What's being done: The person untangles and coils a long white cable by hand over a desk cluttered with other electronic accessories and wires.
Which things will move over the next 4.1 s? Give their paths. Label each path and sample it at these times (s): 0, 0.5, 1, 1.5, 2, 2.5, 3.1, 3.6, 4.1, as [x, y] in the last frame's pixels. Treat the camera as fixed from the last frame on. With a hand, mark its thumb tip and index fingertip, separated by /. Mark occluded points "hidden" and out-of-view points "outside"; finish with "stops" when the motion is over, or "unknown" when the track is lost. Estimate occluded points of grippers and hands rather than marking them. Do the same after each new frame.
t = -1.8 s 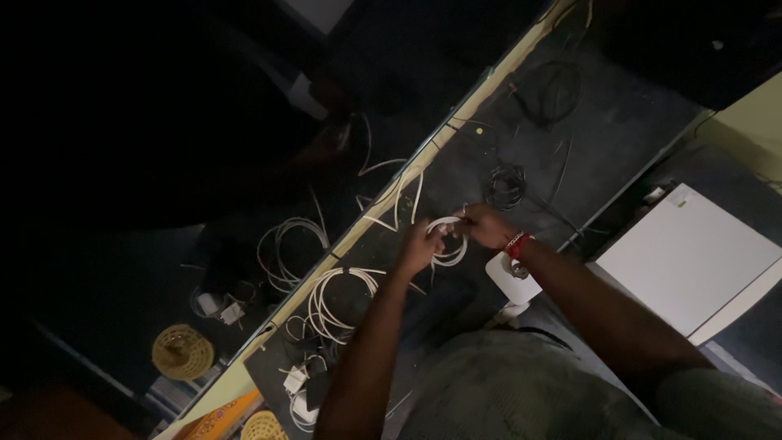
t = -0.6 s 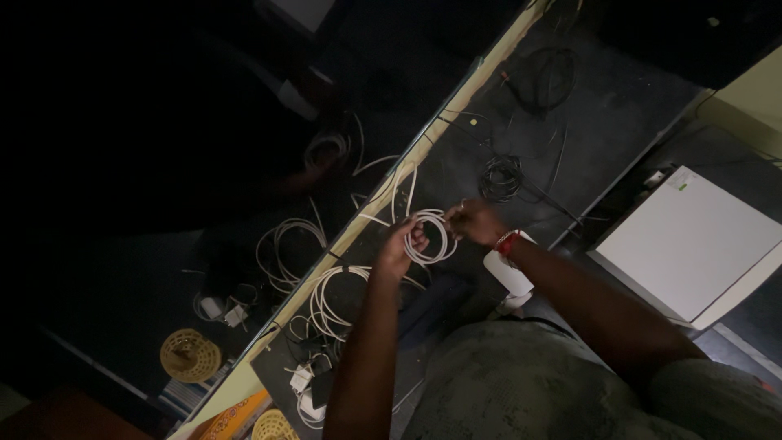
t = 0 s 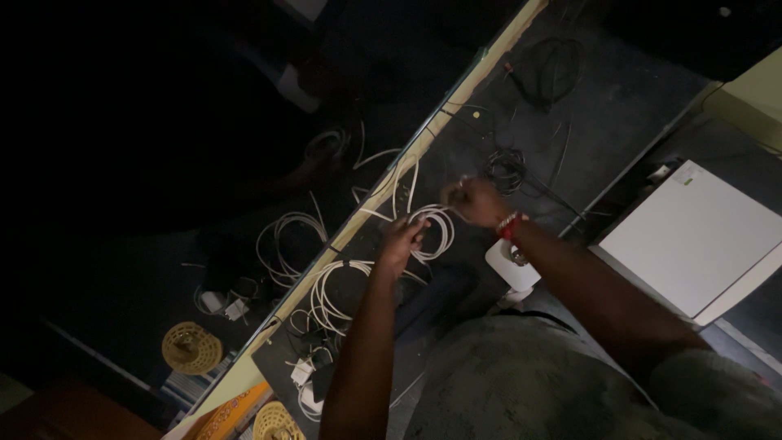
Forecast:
long white cable wound into a small coil: [430, 232] [433, 233] [421, 231] [398, 234] [397, 238] [395, 239] [404, 241] [407, 238] [420, 232]
small white square router: [514, 263] [514, 263] [514, 263] [514, 263] [514, 263] [509, 244] stops
left hand: [422, 217]/[424, 222] [426, 220]/[430, 225] [407, 209]/[412, 218] [376, 213]/[385, 229] [375, 219]/[385, 233] [369, 225]/[376, 226] [378, 230]/[386, 227] [382, 228]/[389, 235] [406, 226]/[400, 218]
right hand: [450, 198]/[449, 195] [444, 195]/[441, 199] [453, 193]/[448, 195] [506, 227]/[511, 223] [538, 239]/[545, 239] [530, 240]/[539, 252] [410, 231]/[408, 207] [427, 230]/[422, 227] [436, 223]/[430, 216]

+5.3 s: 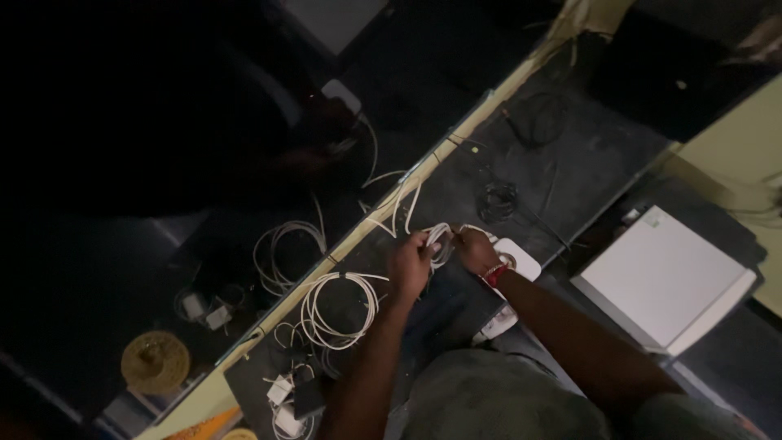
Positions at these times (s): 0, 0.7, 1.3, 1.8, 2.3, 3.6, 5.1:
long white cable wound into a small coil: [439, 244] [439, 248] [436, 246] [436, 258] [438, 267] [442, 251] [443, 254]
small roll of black tape: [507, 260] [507, 260] [507, 260] [507, 260] [507, 260] [449, 255] [453, 256]
left hand: [438, 243]/[431, 235] [429, 249]/[421, 247] [426, 246]/[417, 242] [424, 262]/[415, 264] [429, 267]/[419, 262] [440, 251]/[430, 251] [440, 260]/[438, 253]
right hand: [450, 234]/[447, 229] [494, 248]/[502, 240] [502, 301]/[493, 258] outside [512, 276]/[528, 266] [447, 264]/[454, 257] [446, 266]/[437, 230]

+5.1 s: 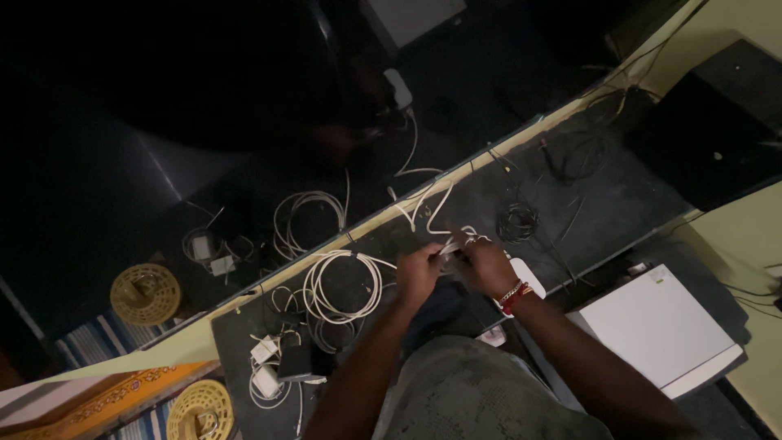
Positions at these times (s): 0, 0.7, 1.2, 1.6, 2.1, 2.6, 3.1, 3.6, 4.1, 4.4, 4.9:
right hand: [452, 261]/[454, 225] [451, 258]/[450, 234] [455, 260]/[453, 233] [460, 262]/[457, 235] [455, 269]/[458, 251] [455, 270]/[460, 245] [463, 275]/[464, 248] [468, 275]/[463, 255] [470, 278]/[464, 256] [469, 278]/[463, 257] [459, 267]/[451, 250]

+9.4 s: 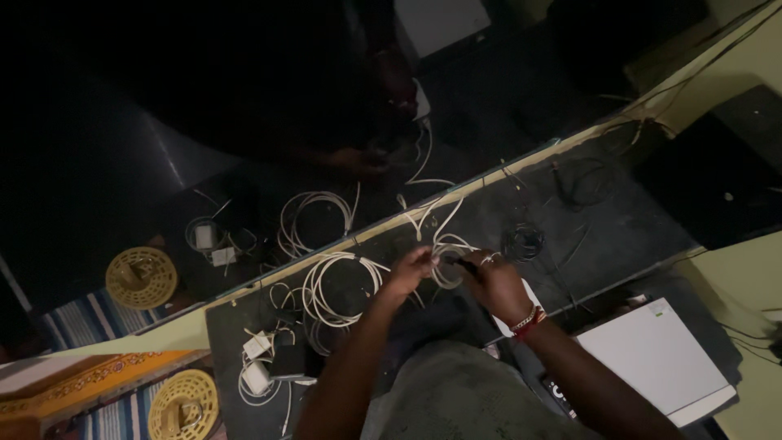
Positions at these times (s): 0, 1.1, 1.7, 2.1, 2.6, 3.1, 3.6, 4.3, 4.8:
long white cable wound into a small coil: [448, 265] [440, 270] [445, 280] [452, 283] [451, 282] [451, 282] [455, 288] [459, 282] [454, 273]
small roll of black tape: [467, 265] [452, 263] [450, 254] hidden hidden hidden hidden hidden hidden
left hand: [436, 258]/[436, 249] [439, 271]/[439, 258] [443, 276]/[442, 262] [445, 276]/[413, 233] [440, 273]/[404, 230] [440, 270]/[407, 226] [439, 273]/[422, 238] [445, 271]/[438, 261] [438, 265]/[433, 256]
right hand: [464, 274]/[461, 259] [448, 269]/[445, 253] [438, 258]/[446, 251] [433, 251]/[442, 245] [439, 239]/[440, 227] [460, 271]/[434, 244] [451, 271]/[435, 238] [451, 262]/[439, 245] [448, 279]/[450, 263]

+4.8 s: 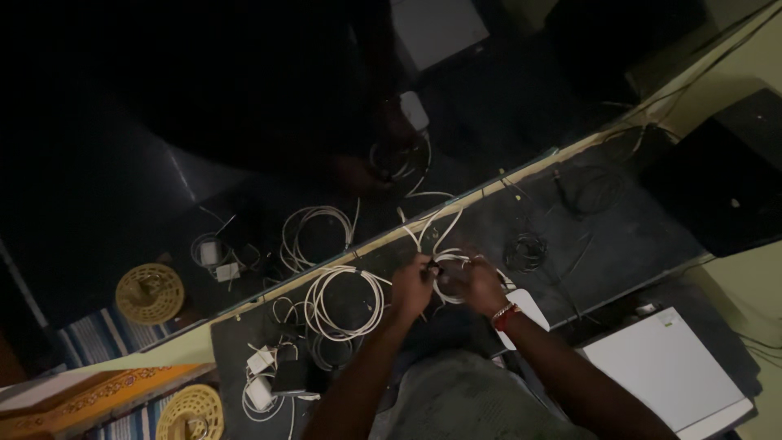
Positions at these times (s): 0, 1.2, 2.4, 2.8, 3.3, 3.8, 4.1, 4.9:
long white cable wound into a small coil: [451, 276] [454, 280] [461, 276] [465, 278] [470, 278] [478, 274] [475, 279] [478, 271]
left hand: [435, 268]/[430, 260] [444, 275]/[440, 263] [453, 279]/[447, 275] [462, 289]/[461, 282] [470, 291]/[468, 286] [471, 288]/[473, 279] [478, 287]/[478, 280] [478, 283]/[474, 274]
right hand: [446, 282]/[446, 267] [457, 282]/[454, 277] [467, 293]/[469, 286] [472, 286]/[467, 280] [472, 295]/[474, 285] [475, 288]/[472, 285] stops

